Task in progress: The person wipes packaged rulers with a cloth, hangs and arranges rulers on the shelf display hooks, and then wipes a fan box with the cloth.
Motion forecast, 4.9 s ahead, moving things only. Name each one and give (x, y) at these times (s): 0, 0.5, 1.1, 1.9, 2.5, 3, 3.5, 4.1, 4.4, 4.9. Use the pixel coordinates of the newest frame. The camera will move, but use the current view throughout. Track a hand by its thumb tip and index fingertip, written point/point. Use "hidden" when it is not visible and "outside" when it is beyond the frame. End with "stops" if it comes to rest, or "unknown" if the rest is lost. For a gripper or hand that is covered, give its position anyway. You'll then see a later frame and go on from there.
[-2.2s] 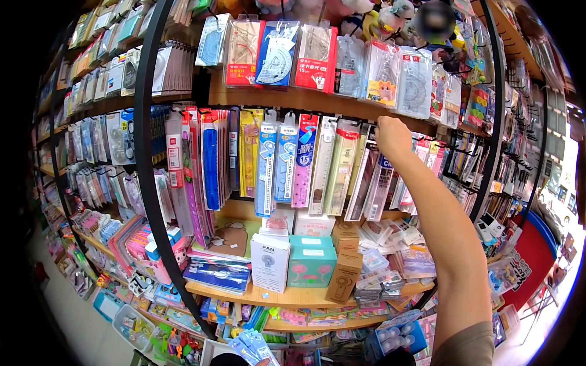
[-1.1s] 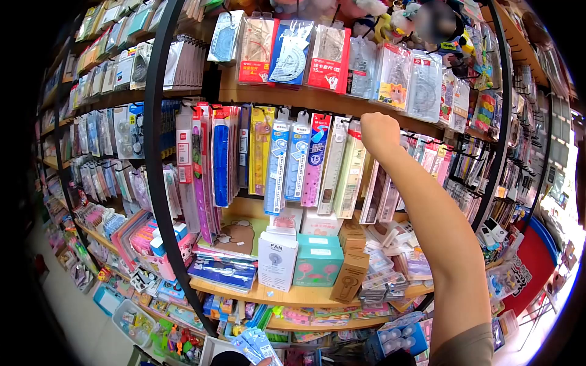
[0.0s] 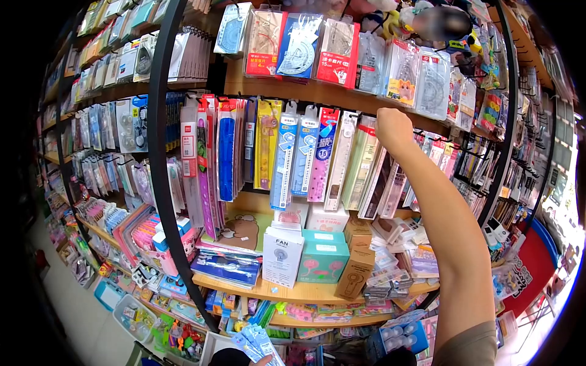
right hand: (385, 123)/(383, 122) (382, 123)/(383, 121) (361, 118)/(361, 118) (379, 103)/(385, 110) (335, 117)/(334, 113) (341, 115)/(340, 113) (331, 115)/(333, 110) (314, 112)/(313, 111) (317, 109)/(315, 109) (322, 112)/(320, 112)

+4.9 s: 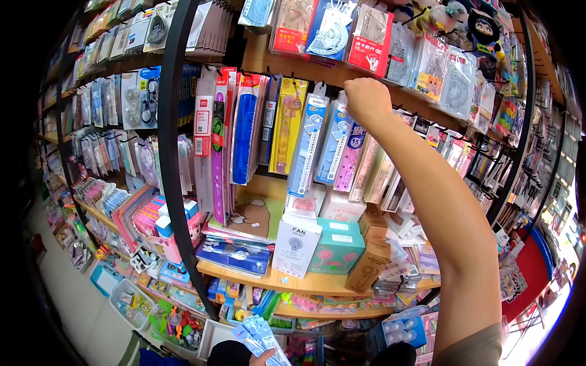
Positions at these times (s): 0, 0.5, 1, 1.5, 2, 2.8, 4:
right hand: (356, 97)/(354, 96) (330, 90)/(332, 84) (324, 92)/(321, 90) (326, 91)/(322, 89) (329, 91)/(327, 88) (329, 91)/(328, 90) (294, 81)/(293, 80)

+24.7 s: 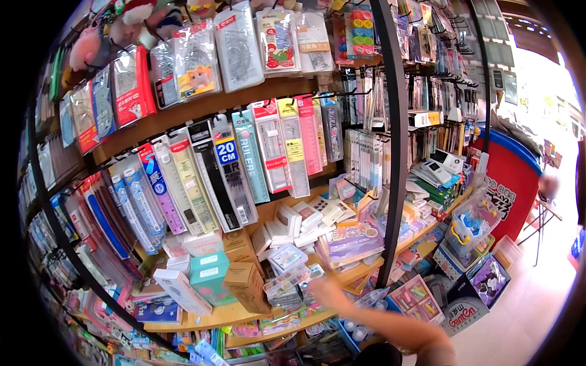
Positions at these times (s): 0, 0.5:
bunch of light blue packaged rulers: (209, 353) (256, 347)
left hand: outside/(228, 364) (263, 345)/(262, 338)
right hand: (312, 290)/(310, 290) outside/(275, 345)

